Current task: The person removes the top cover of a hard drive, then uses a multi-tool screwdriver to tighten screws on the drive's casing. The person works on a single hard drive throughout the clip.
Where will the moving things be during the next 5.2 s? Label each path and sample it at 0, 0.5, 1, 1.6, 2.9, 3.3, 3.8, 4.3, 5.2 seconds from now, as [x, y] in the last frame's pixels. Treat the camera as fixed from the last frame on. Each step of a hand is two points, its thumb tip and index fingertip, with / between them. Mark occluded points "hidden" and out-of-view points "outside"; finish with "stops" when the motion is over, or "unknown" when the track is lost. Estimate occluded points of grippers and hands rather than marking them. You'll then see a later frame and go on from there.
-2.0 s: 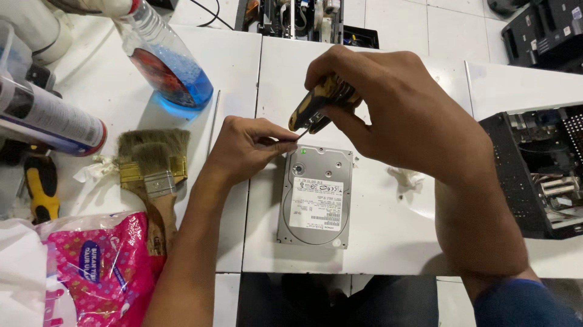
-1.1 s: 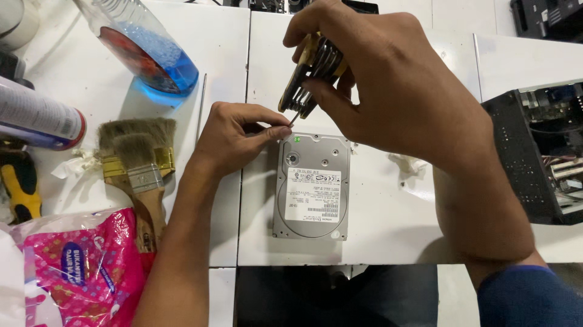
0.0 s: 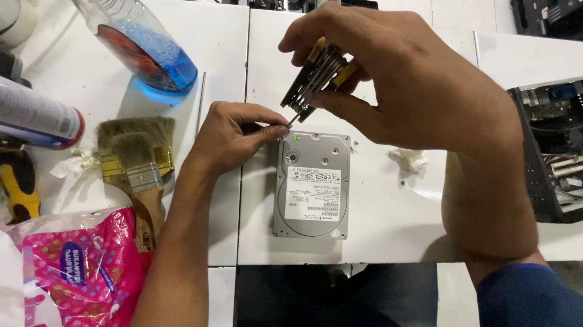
black and yellow folding multi-tool screwdriver: [316, 77] [316, 73] [313, 74] [316, 70] [311, 81] [303, 74] [297, 92] [287, 109] [286, 119]
left hand: [289, 132]/[288, 124] [289, 133]/[288, 124] [282, 134]/[274, 104] [334, 105]/[333, 63] [316, 115]/[306, 107] [342, 107]/[310, 79] [296, 125]/[300, 23] [300, 141]/[329, 77] [288, 158]/[288, 33]
right hand: [314, 99]/[292, 50] [309, 95]/[294, 39] [287, 88]/[289, 27] [295, 99]/[301, 34] [283, 98]/[271, 60] [278, 106]/[307, 51] [293, 118]/[274, 65] [298, 121]/[265, 83] [283, 139]/[262, 99]

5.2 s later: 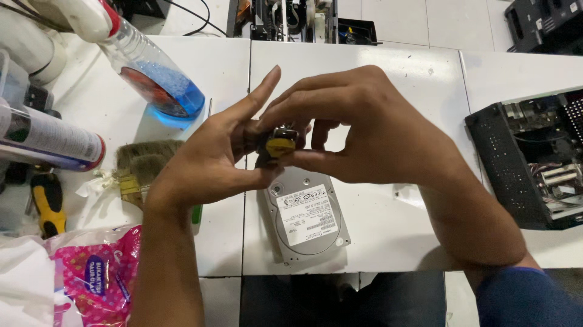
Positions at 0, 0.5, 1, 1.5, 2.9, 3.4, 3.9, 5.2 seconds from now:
black and yellow folding multi-tool screwdriver: [278, 144] [262, 131] [257, 146] [248, 155] [260, 133] [267, 138] [261, 127] [251, 144]
left hand: [283, 177]/[279, 69] [273, 156]/[237, 112] [284, 169]/[246, 93] [261, 160]/[238, 86] [280, 155]/[258, 134] [282, 163]/[230, 76] [278, 153]/[243, 101] [272, 169]/[271, 132]
right hand: [275, 162]/[254, 130] [226, 134]/[242, 121] [231, 169]/[251, 139] [219, 195]/[221, 159] [218, 162]/[212, 137] [247, 179]/[241, 147] [233, 166]/[257, 130] [248, 171]/[210, 133]

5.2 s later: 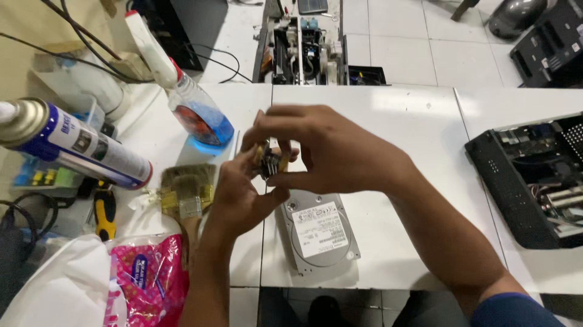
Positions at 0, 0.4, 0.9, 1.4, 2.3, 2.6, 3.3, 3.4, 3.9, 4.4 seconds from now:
black and yellow folding multi-tool screwdriver: [271, 161] [282, 159] [279, 167] [284, 150] [273, 150] [289, 159] [407, 165] [404, 164] [401, 162] [406, 159]
silver hard drive with white label: [317, 226] [317, 226] [317, 226] [316, 222] [316, 227] [315, 229] [326, 232] [333, 224] [341, 210] [341, 210]
left hand: [288, 183]/[287, 154] [289, 183]/[270, 120] [292, 189]/[267, 113] [294, 217]/[279, 173] [304, 207]/[276, 154] [306, 209]/[275, 151] [320, 192]/[315, 161] [335, 189]/[336, 175] [346, 176]/[350, 172] [350, 174]/[355, 168]
right hand: [269, 179]/[243, 148] [272, 179]/[255, 158] [281, 188]/[262, 154] [260, 172]/[283, 149] [269, 176]/[253, 130] [273, 150]/[298, 140] [412, 172]/[404, 168] [407, 171]/[401, 166] [407, 171]/[396, 159] [415, 166]/[402, 153]

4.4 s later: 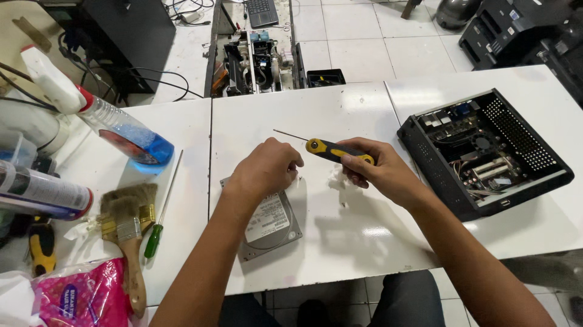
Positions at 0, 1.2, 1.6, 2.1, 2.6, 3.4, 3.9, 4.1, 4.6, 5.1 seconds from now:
black and yellow folding multi-tool screwdriver: [338, 153] [327, 115] [344, 117] [340, 118] [343, 116] stops
silver hard drive with white label: [261, 214] [261, 214] [261, 214] [261, 214] [261, 214] [261, 214] [251, 205] [251, 202] [263, 209] [256, 213]
left hand: [289, 175]/[295, 168] [254, 189]/[264, 158] [279, 182]/[283, 172] [279, 176]/[281, 172] [291, 176]/[288, 170] [288, 223]/[279, 151] [243, 260]/[265, 168] [241, 258]/[261, 162] [273, 264]/[285, 157] [279, 154]/[282, 146]
right hand: [345, 159]/[335, 148] [327, 132]/[333, 115] [342, 132]/[349, 114] [335, 133]/[344, 111] [337, 130]/[347, 108] [341, 128]/[352, 105] [340, 130]/[350, 111] [340, 129]/[351, 111] stops

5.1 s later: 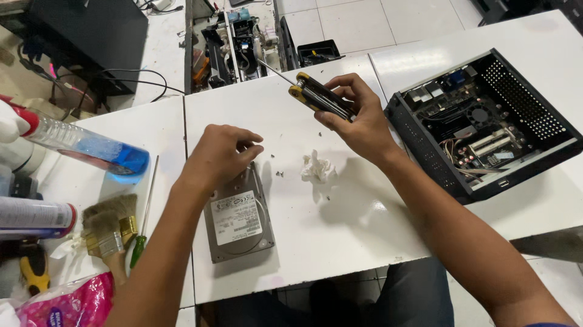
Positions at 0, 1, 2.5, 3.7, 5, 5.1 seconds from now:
black and yellow folding multi-tool screwdriver: [322, 98] [322, 96] [247, 155] [233, 104] stops
small metal screw: [272, 155] hidden [189, 149] [191, 145] [205, 147] [205, 147]
left hand: [257, 148]/[260, 138] [268, 161]/[273, 156] [216, 157]/[212, 147] [216, 155]/[208, 144] [229, 158]/[221, 138] [230, 158]/[223, 139]
right hand: [316, 116]/[325, 88] [316, 114]/[326, 87] [242, 176]/[250, 167] [221, 131]/[227, 87] stops

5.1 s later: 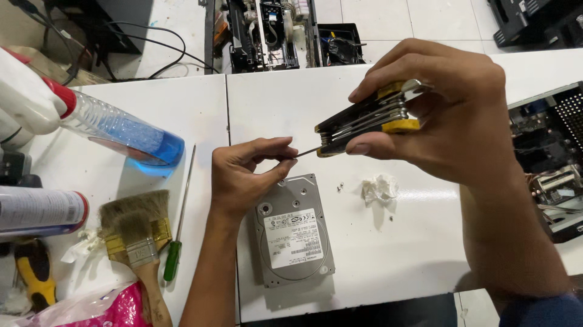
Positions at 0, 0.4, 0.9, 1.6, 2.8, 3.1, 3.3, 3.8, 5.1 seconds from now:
black and yellow folding multi-tool screwdriver: [368, 118] [360, 125] [352, 136] [416, 88] [423, 101] [404, 106] [403, 104] [394, 114] [398, 106]
small metal screw: [294, 157] [296, 160] [312, 177] hidden [305, 153] [296, 155] [299, 154] [308, 156] [304, 155]
left hand: [295, 162]/[290, 140] [297, 164]/[290, 131] [306, 178]/[318, 142] [336, 152]/[338, 141] [306, 161]/[303, 154] [296, 160]/[293, 145] [299, 162]/[296, 149] [311, 162]/[307, 146] [306, 160]/[303, 148]
right hand: [343, 151]/[356, 94] [332, 155]/[348, 104] [322, 172]/[332, 130] [374, 110]/[404, 72] [381, 128]/[411, 76] [368, 128]/[394, 78] [369, 122]/[399, 74] [358, 136]/[386, 89] [365, 117]/[397, 78]

